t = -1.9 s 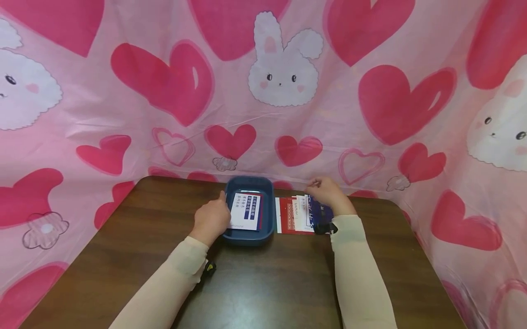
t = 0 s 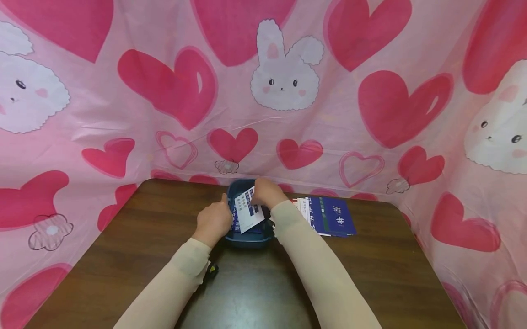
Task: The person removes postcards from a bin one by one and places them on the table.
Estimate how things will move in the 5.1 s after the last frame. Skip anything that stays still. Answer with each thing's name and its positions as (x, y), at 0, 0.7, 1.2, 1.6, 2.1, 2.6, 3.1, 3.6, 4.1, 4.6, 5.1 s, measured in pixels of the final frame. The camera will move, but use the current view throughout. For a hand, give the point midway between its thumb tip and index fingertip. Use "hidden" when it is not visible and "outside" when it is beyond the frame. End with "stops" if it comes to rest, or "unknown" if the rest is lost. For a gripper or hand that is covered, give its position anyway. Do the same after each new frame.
white postcard with blue text bars: (249, 209) (278, 194) (313, 189) (338, 200) (346, 209) (343, 213) stops
right hand: (253, 199) (281, 182) (319, 178) (345, 191) (353, 202) (348, 210) (351, 213) (352, 214) (337, 195) (284, 190) (249, 201)

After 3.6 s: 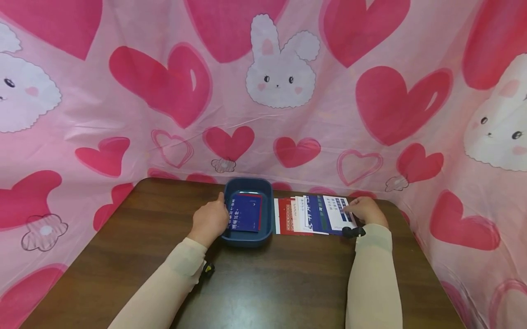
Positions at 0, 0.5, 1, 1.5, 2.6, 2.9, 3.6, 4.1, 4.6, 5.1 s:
white postcard with blue text bars: (339, 213) (327, 214) stops
blue postcard with two lines of white text: (245, 214) (245, 214) (245, 214) (245, 214) (243, 209) (252, 198) (297, 186) (324, 191) (347, 200) (347, 209)
right hand: (350, 212) (335, 194) (281, 188) (246, 200) (252, 197) (258, 187) (305, 176) (334, 178) (359, 187) (356, 199)

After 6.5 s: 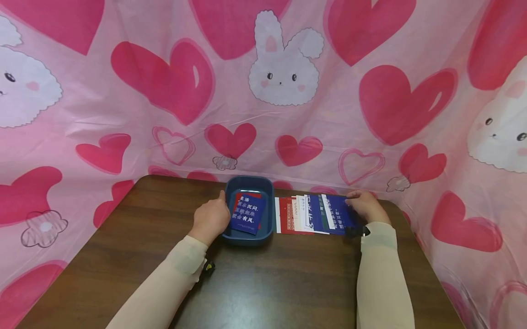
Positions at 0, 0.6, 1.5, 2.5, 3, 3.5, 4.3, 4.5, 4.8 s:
blue postcard with four lines of white text: (246, 214) (246, 214) (246, 214) (241, 209) (252, 200) (278, 188) (322, 189) (332, 191) (343, 198)
right hand: (348, 201) (310, 188) (249, 200) (245, 198) (254, 188) (282, 182) (329, 187) (338, 190) (351, 197)

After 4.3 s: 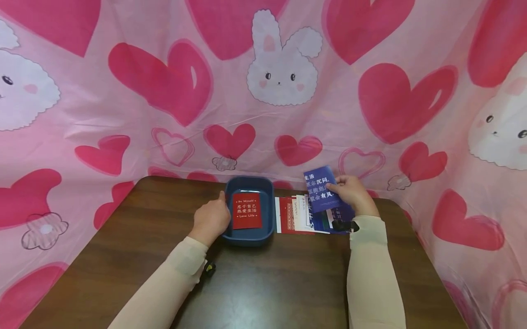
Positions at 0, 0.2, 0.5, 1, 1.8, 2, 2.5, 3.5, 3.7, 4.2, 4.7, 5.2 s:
blue postcard with four lines of white text: (322, 189) (331, 191) (344, 198) (345, 206) (342, 211) stops
right hand: (329, 187) (338, 189) (351, 196) (353, 204) (355, 209) (353, 211) (334, 195) (247, 195) (247, 197) (244, 207) (245, 209) (251, 197)

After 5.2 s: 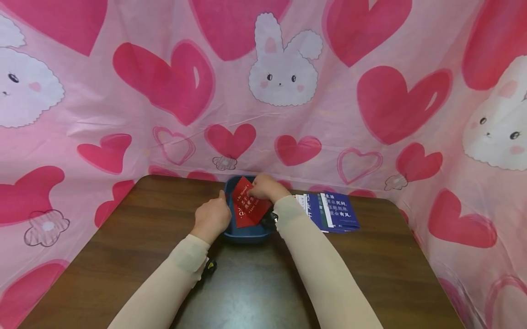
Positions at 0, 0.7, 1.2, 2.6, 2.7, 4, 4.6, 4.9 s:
red Be Myself Love Life postcard: (250, 203) (293, 185) (332, 191) (346, 210) stops
red GOOD LUCK postcard: (241, 221) (241, 221) (241, 221) (241, 221) (241, 221) (241, 221) (241, 221) (247, 210)
right hand: (251, 196) (297, 181) (338, 188) (356, 210) (357, 209) (286, 193) (245, 199) (245, 200)

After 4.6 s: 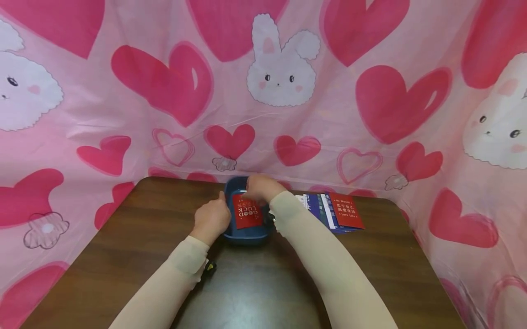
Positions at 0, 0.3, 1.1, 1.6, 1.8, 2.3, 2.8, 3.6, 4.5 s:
red GOOD LUCK postcard: (248, 211) (246, 211) (245, 213) (244, 210) (248, 205) (260, 190) (295, 186) (346, 201) (351, 212)
right hand: (245, 200) (245, 201) (243, 209) (247, 200) (250, 199) (262, 184) (297, 181) (355, 195) (357, 210)

